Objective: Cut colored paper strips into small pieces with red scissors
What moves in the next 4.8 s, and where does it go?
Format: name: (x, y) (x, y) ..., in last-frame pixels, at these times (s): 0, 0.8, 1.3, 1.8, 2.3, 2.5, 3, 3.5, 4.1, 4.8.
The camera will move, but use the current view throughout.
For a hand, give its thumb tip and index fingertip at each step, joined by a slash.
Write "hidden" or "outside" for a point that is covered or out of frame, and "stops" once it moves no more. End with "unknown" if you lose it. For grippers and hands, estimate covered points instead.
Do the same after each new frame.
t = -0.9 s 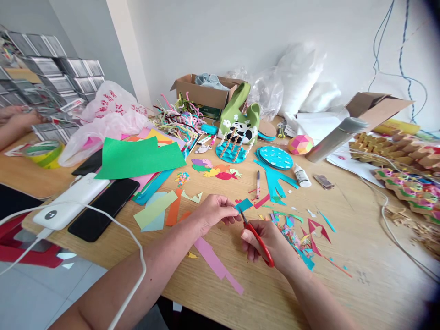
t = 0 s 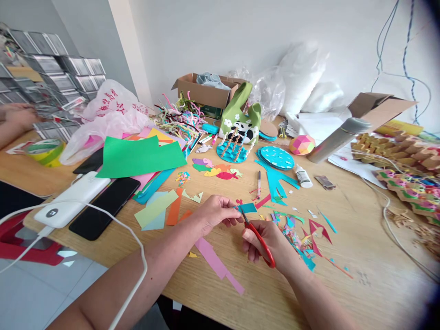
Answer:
small blue paper strip: (247, 208) (248, 215) (249, 216) (248, 216) (242, 208) (243, 208) (248, 217) stops
left hand: (244, 215)/(241, 216) (241, 213)/(239, 215) (242, 214)/(239, 217) (242, 212)/(240, 213) (235, 204)/(233, 206) (237, 206)/(235, 208) (241, 213)/(237, 215) stops
right hand: (237, 233)/(244, 242) (238, 236)/(246, 246) (238, 235)/(247, 244) (241, 230)/(244, 244) (246, 234)/(251, 248) (243, 234)/(249, 247) (247, 234)/(249, 249) (244, 235)/(248, 250) (245, 231)/(247, 250) (244, 232)/(248, 249)

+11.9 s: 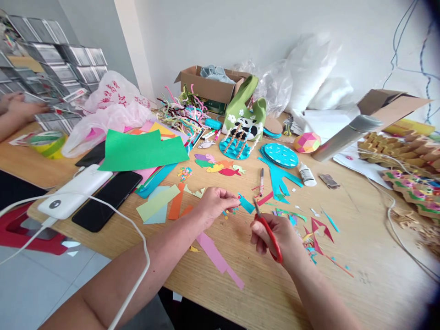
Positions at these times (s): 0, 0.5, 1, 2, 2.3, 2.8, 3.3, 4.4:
red scissors: (266, 229) (293, 216) (297, 216) (304, 217) (304, 216) stops
small blue paper strip: (246, 204) (265, 206) (273, 203) (282, 204) (282, 203) (284, 203) stops
left hand: (242, 202)/(239, 203) (240, 209)/(239, 210) (223, 202)/(229, 204) (211, 196)/(216, 199) (215, 196)/(225, 197) (231, 204)/(242, 194) (246, 211)/(249, 200) (219, 198)/(233, 205)
right hand: (247, 224)/(257, 235) (267, 206)/(270, 212) (275, 204)/(276, 209) (280, 203)/(283, 208) (281, 203)/(284, 208) (284, 201)/(286, 208) (281, 201)/(283, 207) (285, 199)/(287, 206)

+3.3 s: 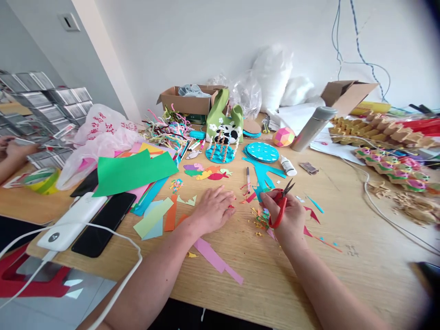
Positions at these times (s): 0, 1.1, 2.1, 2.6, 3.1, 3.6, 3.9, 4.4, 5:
red scissors: (280, 204) (282, 202) (276, 204) (270, 204) (280, 266) (288, 272) (272, 275) (225, 239) (216, 224)
small blue paper strip: (259, 193) (262, 193) (258, 193) (251, 199) (264, 255) (267, 261) stops
left hand: (235, 210)/(238, 200) (210, 203)/(224, 207) (202, 197)/(213, 199) (208, 186)/(210, 186) (195, 173)/(203, 177) (194, 172)/(200, 177) (186, 170)/(195, 173) (176, 167)/(186, 170) (179, 166)/(189, 169)
right hand: (261, 195)/(265, 200) (264, 192)/(268, 198) (259, 195)/(263, 199) (251, 199)/(260, 204) (275, 256)/(275, 262) (286, 264)/(286, 266) (269, 265)/(265, 266) (228, 236)/(222, 239) (218, 224)/(214, 225)

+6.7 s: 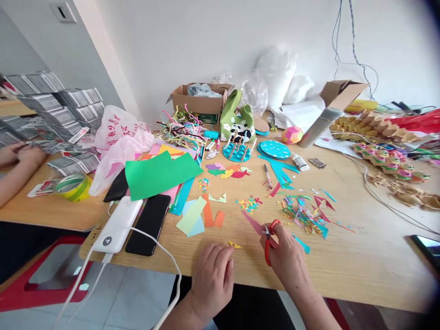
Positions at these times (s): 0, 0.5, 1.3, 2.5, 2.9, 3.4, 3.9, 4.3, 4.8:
red scissors: (269, 239) (285, 274) (292, 201) (284, 206) (284, 205) (291, 200) (277, 214) stops
long pink paper strip: (256, 225) (270, 251) (251, 173) (243, 188) (238, 185) (229, 183) (235, 185) stops
left hand: (228, 265)/(238, 251) (265, 251)/(274, 250) (256, 185)/(253, 189) (266, 195)/(263, 198) (265, 196)/(263, 200) (252, 187)/(252, 189) (257, 188)/(257, 191) (259, 190)/(259, 193) (261, 194)/(260, 195)
right hand: (268, 236)/(266, 236) (285, 264)/(290, 278) (276, 191)/(276, 190) (266, 200)/(269, 202) (266, 199)/(268, 202) (280, 192)/(273, 197) (265, 208)/(265, 220) stops

